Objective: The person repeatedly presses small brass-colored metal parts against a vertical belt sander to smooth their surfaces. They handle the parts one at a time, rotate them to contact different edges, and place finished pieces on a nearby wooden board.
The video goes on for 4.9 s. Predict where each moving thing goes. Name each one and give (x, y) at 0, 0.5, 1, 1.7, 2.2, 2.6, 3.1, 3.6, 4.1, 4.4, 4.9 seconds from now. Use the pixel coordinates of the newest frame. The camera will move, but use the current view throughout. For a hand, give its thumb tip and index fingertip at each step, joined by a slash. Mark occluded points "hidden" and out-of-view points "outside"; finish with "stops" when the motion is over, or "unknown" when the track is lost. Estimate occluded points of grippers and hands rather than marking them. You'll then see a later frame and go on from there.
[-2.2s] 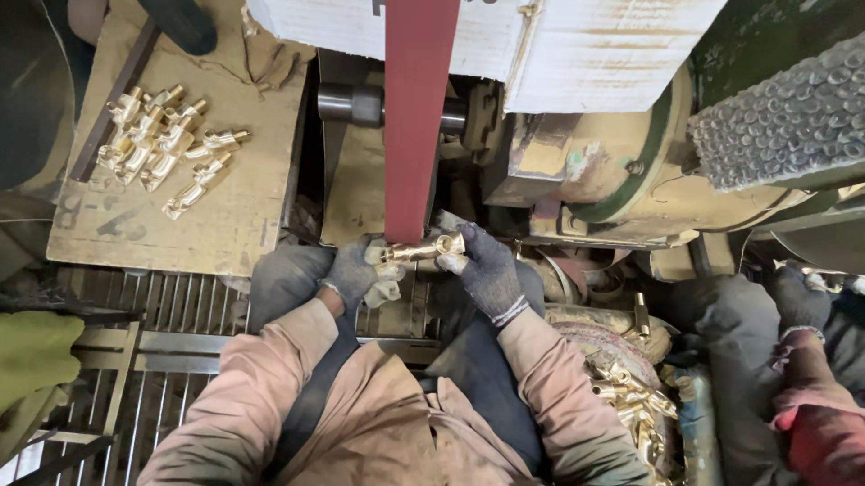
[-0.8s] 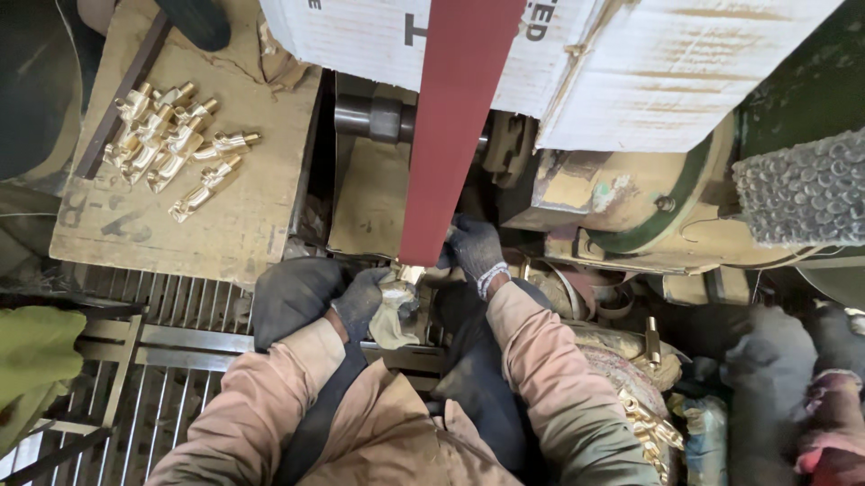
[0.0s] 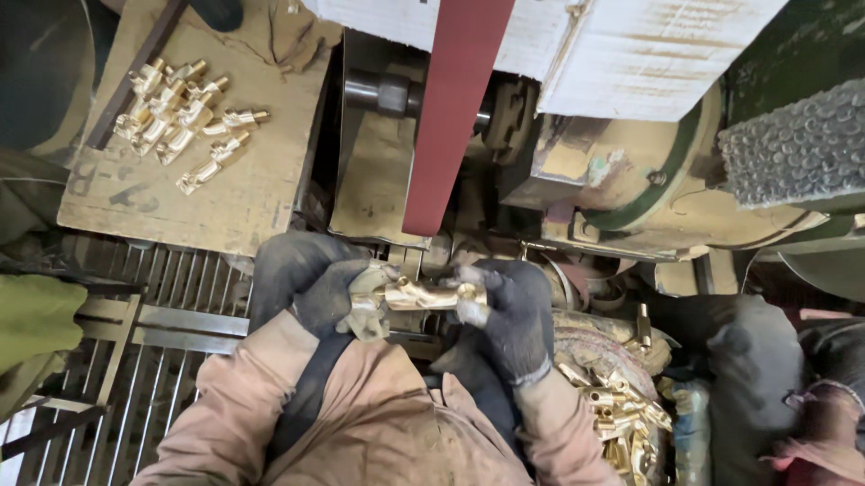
brass faucet body: (430, 296) (430, 315) (426, 245) (419, 252) (417, 291) (403, 251) (400, 237) (400, 236) (400, 238) stops
dirty beige rag: (368, 308) (371, 323) (392, 289) (392, 307) (371, 318) (358, 271) (362, 262) stops
left hand: (382, 287)/(397, 278) (392, 327)/(399, 288) (416, 276)/(421, 260) (418, 275)/(426, 274) (373, 291)/(389, 266) (365, 251)/(371, 222) (376, 228)/(377, 207) (376, 226)/(382, 213) (374, 225)/(378, 213) (370, 231)/(375, 212) (369, 221)/(377, 217)
right hand: (460, 304)/(461, 272) (467, 331)/(472, 286) (447, 225)/(448, 197) (441, 194)/(437, 201) (465, 297)/(460, 266) (441, 272)/(440, 239) (439, 243)/(430, 239) (437, 230)/(433, 237) (436, 239)/(432, 247) (437, 256)/(433, 240) (431, 253)/(426, 250)

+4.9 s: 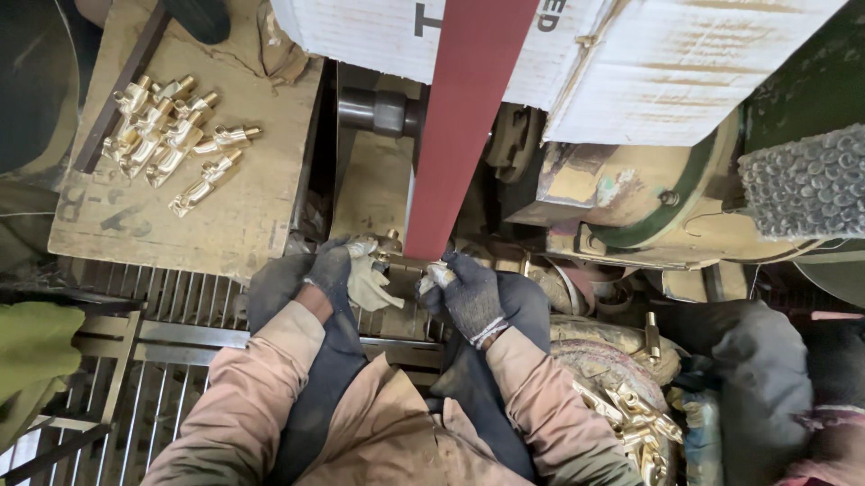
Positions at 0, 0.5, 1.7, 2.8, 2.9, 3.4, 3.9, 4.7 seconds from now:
brass faucet body: (404, 258) (404, 279) (451, 380) (432, 261) stops
dirty beige rag: (368, 281) (359, 310) (354, 329) (373, 268) (373, 269) (378, 280) (373, 277) (371, 276)
left hand: (368, 236)/(377, 231) (365, 281)/(371, 255) (367, 335)/(372, 308) (369, 225)/(397, 250) (375, 237)/(396, 255) (392, 265)/(395, 272) (372, 241)/(396, 270) (367, 227)/(395, 273)
right hand: (433, 268)/(427, 265) (447, 296)/(445, 269) (472, 362)/(441, 357) (452, 269)/(451, 247) (454, 261)/(450, 246) (457, 239)/(451, 246) (458, 254)/(451, 246) (453, 265)/(447, 257)

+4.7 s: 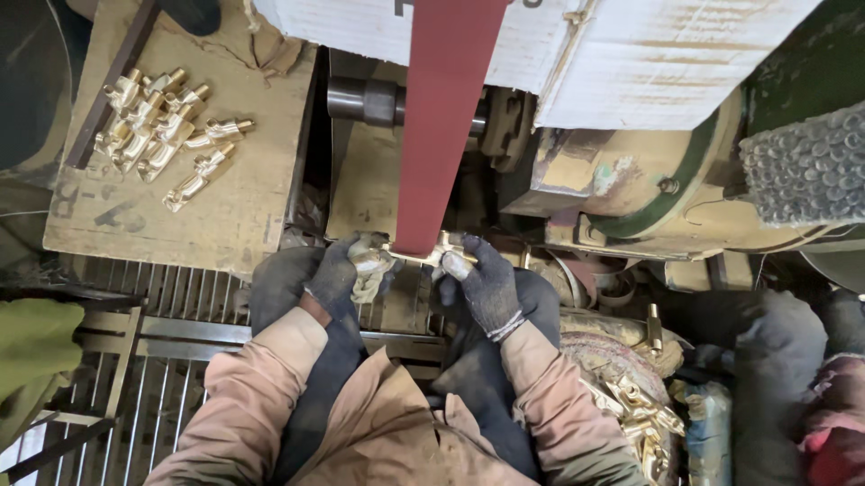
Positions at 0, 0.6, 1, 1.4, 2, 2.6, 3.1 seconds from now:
brass faucet body: (427, 257) (415, 257) (430, 322) (427, 264) (421, 255) (444, 266) (445, 260)
dirty beige rag: (368, 270) (365, 271) (361, 335) (367, 287) (372, 281) (388, 291) (396, 283)
left hand: (363, 220)/(392, 266) (379, 254)/(386, 251) (381, 332)/(389, 298) (386, 280)/(386, 249) (380, 252)/(386, 243) (405, 265)/(414, 252) (411, 255)/(416, 245)
right hand: (449, 257)/(444, 249) (447, 242)/(440, 258) (462, 338)/(458, 293) (455, 270)/(451, 242) (447, 235)/(444, 248) (471, 276)/(468, 254) (472, 265)/(466, 253)

